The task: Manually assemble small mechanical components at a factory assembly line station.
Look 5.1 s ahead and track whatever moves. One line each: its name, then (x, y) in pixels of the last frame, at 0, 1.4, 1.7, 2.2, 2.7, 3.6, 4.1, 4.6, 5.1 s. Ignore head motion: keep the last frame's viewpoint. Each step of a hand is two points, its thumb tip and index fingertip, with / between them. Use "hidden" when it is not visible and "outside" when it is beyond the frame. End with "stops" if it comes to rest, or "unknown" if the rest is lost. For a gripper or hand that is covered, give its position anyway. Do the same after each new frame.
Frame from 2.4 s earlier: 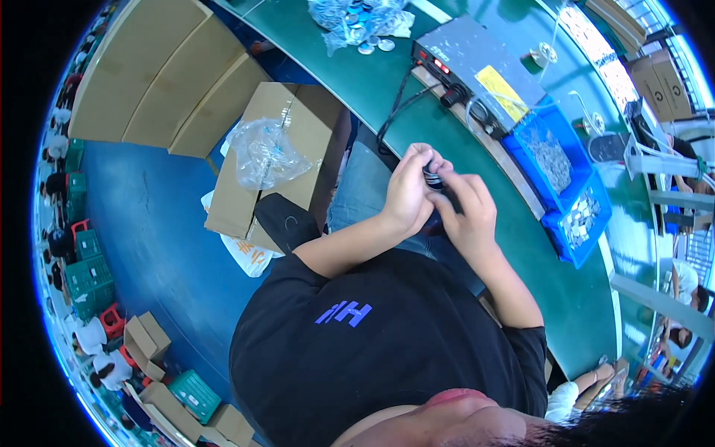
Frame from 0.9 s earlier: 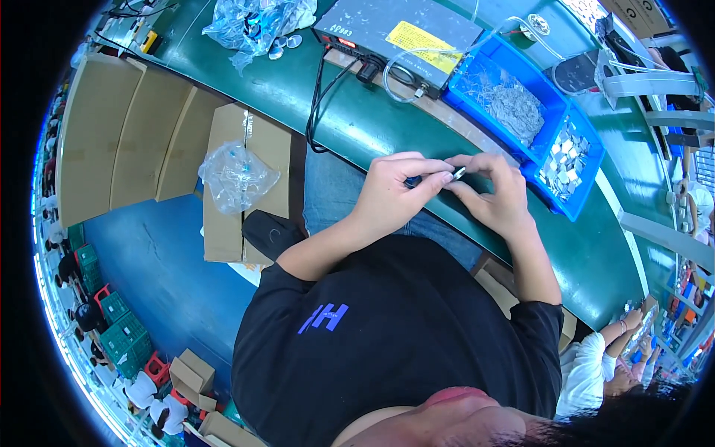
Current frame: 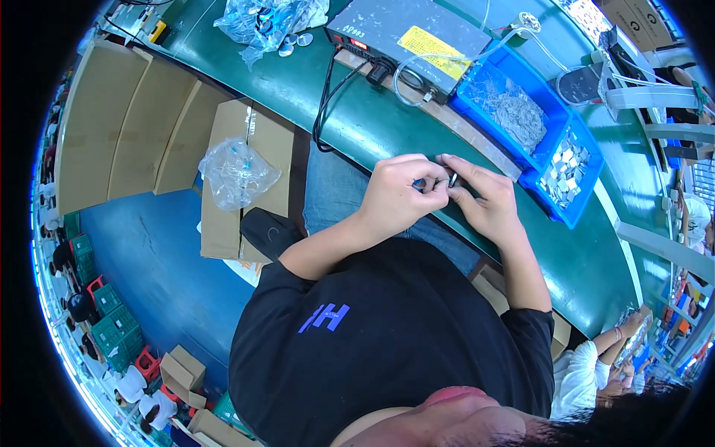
stack of blue-filmed discs: (419, 183) (379, 154) (385, 158) (392, 162) (393, 168) (394, 180) (331, 170) (380, 166) (384, 170)
small silver disc: hidden hidden (394, 173) (409, 188) (451, 180) (440, 178) (351, 59) (280, 54) (280, 54)
left hand: (437, 187)/(441, 182) (374, 143)/(377, 136) (368, 145)/(380, 146) (380, 133)/(392, 142) (426, 174)/(439, 179) (420, 188)/(424, 184) (350, 166)/(355, 162) (374, 143)/(384, 142) (374, 130)/(389, 146)
right hand: (452, 191)/(446, 163) (399, 171)/(392, 159) (403, 184)/(399, 177) (415, 196)/(415, 189) (441, 199)/(456, 194) (434, 193)/(443, 190) (330, 65)/(339, 55) (395, 160)/(392, 144) (406, 170)/(405, 158)

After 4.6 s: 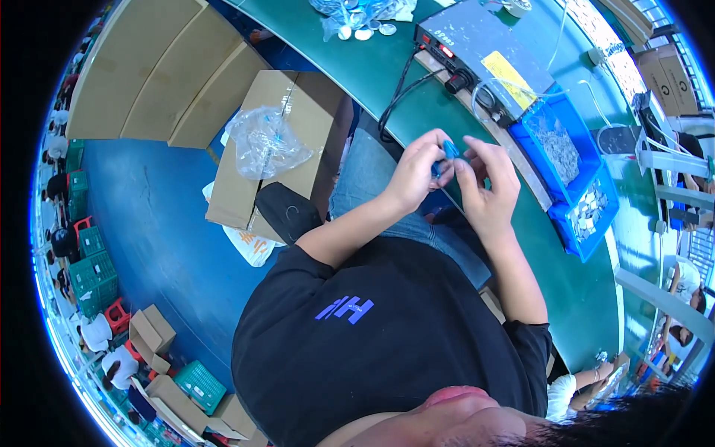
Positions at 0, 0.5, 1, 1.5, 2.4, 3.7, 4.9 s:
stack of blue-filmed discs: (437, 169) (441, 173) (442, 169) (440, 189) (444, 195) hidden (438, 190)
small silver disc: hidden hidden (456, 194) (479, 182) (481, 193) (373, 39) hidden
left hand: (436, 146)/(446, 148) (440, 134)/(452, 152) (441, 141)/(453, 148) (464, 186)/(468, 189) (462, 201)/(466, 201) (386, 155)/(395, 148) (428, 153)/(439, 169)
right hand: (457, 166)/(459, 150) (464, 178)/(466, 167) (452, 200)/(454, 193) (472, 195)/(481, 184) (474, 203)/(484, 188) (423, 81)/(432, 56) (445, 198)/(447, 185)

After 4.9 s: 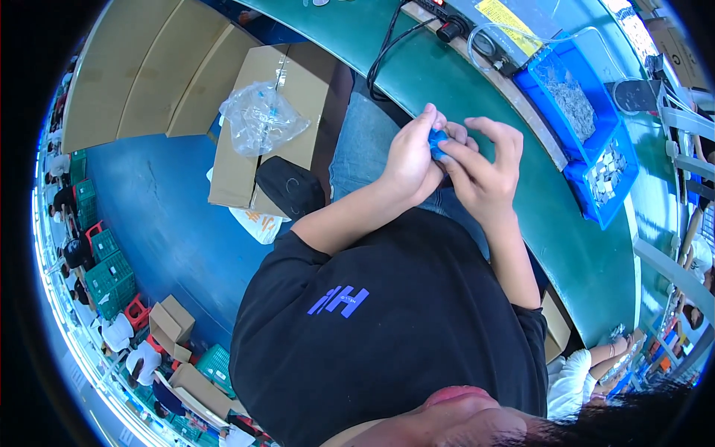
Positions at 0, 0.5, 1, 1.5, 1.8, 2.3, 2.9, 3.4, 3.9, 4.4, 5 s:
stack of blue-filmed discs: (438, 146) (448, 152) (440, 141) (442, 150) (443, 157) (447, 153) (366, 132) (368, 142) (424, 150) (426, 137) (436, 141)
small silver disc: hidden hidden (456, 161) (490, 152) (490, 154) (488, 157) (416, 58) (360, 5) stops
left hand: (425, 108)/(438, 124) (440, 118)/(456, 123) (435, 109)/(449, 107) (472, 158)/(479, 165) (475, 161)/(480, 157) (471, 164)/(475, 162) (381, 134)/(384, 129) (387, 141)/(392, 138) (430, 120)/(442, 128) (418, 101)/(432, 98) (424, 109)/(432, 103)
right hand: (446, 155)/(448, 141) (451, 154)/(455, 140) (464, 168)/(466, 163) (483, 168)/(495, 162) (485, 167)/(499, 158) (484, 168)/(494, 159) (427, 79)/(424, 68) (404, 4)/outside (441, 139)/(435, 124) (443, 153)/(444, 143) (454, 147)/(457, 135)

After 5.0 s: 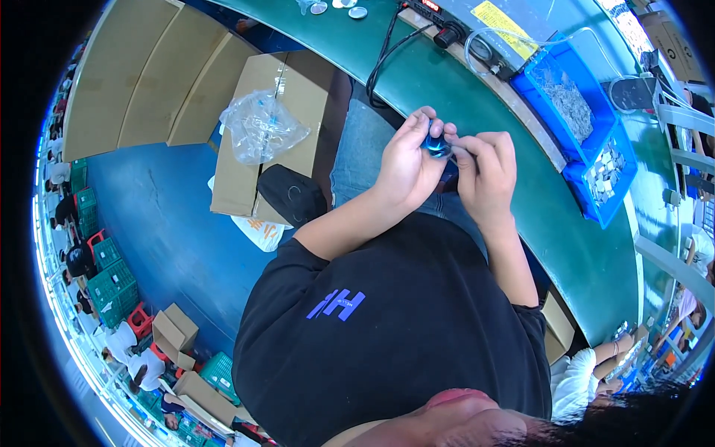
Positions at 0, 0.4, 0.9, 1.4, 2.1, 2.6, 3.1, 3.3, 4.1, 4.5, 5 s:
clear plastic bag: (261, 127) (261, 127) (261, 127) (261, 127) (261, 127) (261, 127) (256, 115) (262, 102) (249, 109) (266, 96) (266, 96)
stack of blue-filmed discs: (436, 146) (443, 166) (417, 157) (410, 168) (388, 167) (461, 157) (450, 145) (446, 142) (462, 126) hidden hidden
small blue-filmed disc: hidden hidden hidden hidden hidden hidden hidden hidden hidden (491, 133) (486, 190)
left hand: (423, 115)/(431, 109) (436, 121)/(447, 124) (410, 122)/(418, 131) (404, 139)/(412, 142) (373, 137)/(377, 140) (282, 136)/(283, 126) (269, 103)/(270, 102) (277, 91)/(278, 90) (249, 113)/(249, 112) (274, 120)/(272, 117) (476, 187)/(488, 183)
right hand: (454, 152)/(456, 140) (454, 152)/(449, 134) (429, 180)/(416, 163) (420, 169)/(411, 158) (396, 173)/(393, 161) (452, 163)/(454, 153) (452, 153)/(455, 142) (446, 152)/(449, 142) (459, 142)/(463, 128) (485, 144)/(498, 128) (471, 196)/(488, 170)

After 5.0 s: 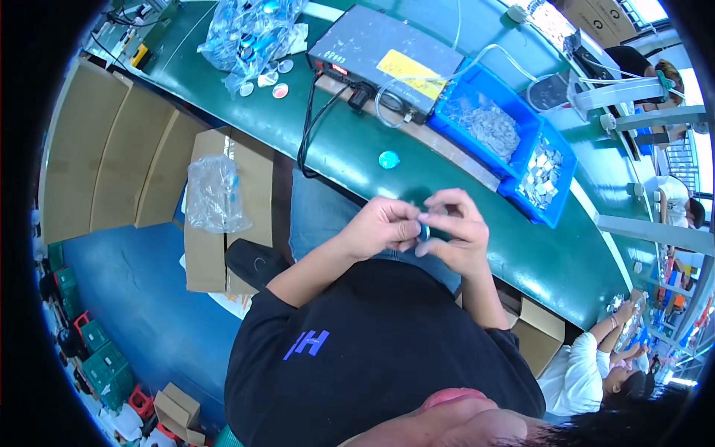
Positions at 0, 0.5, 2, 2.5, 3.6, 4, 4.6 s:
small blue-filmed disc: (423, 231) (424, 213) (434, 187) hidden hidden hidden hidden
small blue-filmed disc: (389, 160) (389, 160) (389, 160) hidden (379, 181) (386, 201) (435, 208)
left hand: (416, 230)/(426, 224) (416, 217)/(420, 216) (220, 218)/(222, 221) (224, 214)/(223, 211) (368, 180)/(369, 168) (366, 199)/(373, 194) (416, 213)/(422, 203)
right hand: (410, 241)/(419, 215) (420, 221)/(424, 198) (429, 195)/(432, 174) (331, 120)/(322, 111) (383, 182)/(382, 171) (389, 215)/(388, 199) (424, 220)/(429, 196)

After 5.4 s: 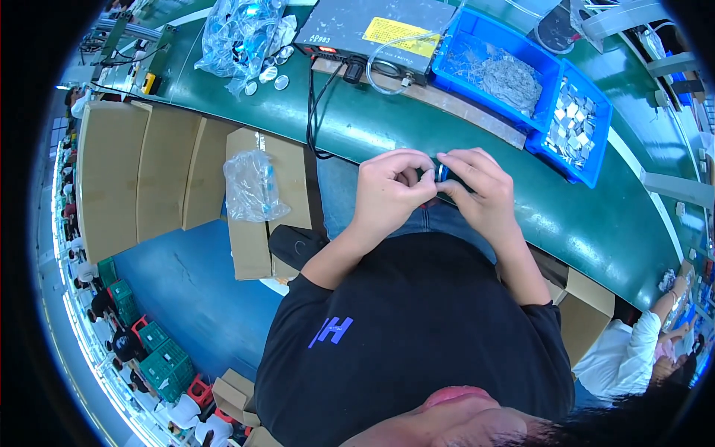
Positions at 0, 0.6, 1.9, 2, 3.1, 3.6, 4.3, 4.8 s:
clear plastic bag: (252, 186) (252, 186) (252, 186) (252, 186) (252, 186) (252, 186) (252, 188) (263, 172)
small blue-filmed disc: (441, 172) (446, 165) (441, 178) (439, 178) (437, 175) (297, 102) hidden hidden
round blue protective film: hidden hidden hidden hidden (422, 178) (298, 189) (285, 196) (283, 192)
left hand: (426, 180)/(432, 174) (438, 182)/(440, 167) (428, 178)/(431, 171) (426, 177)/(429, 170) (413, 180)/(419, 181) (294, 195)/(294, 189) (280, 202)/(279, 202) (283, 200)/(283, 199)
right hand: (443, 182)/(440, 160) (449, 178)/(450, 164) (439, 188)/(446, 183) (438, 189)/(446, 187) (437, 179)/(437, 176) (294, 108)/(298, 97) (386, 179)/(373, 177) (392, 181)/(379, 178)

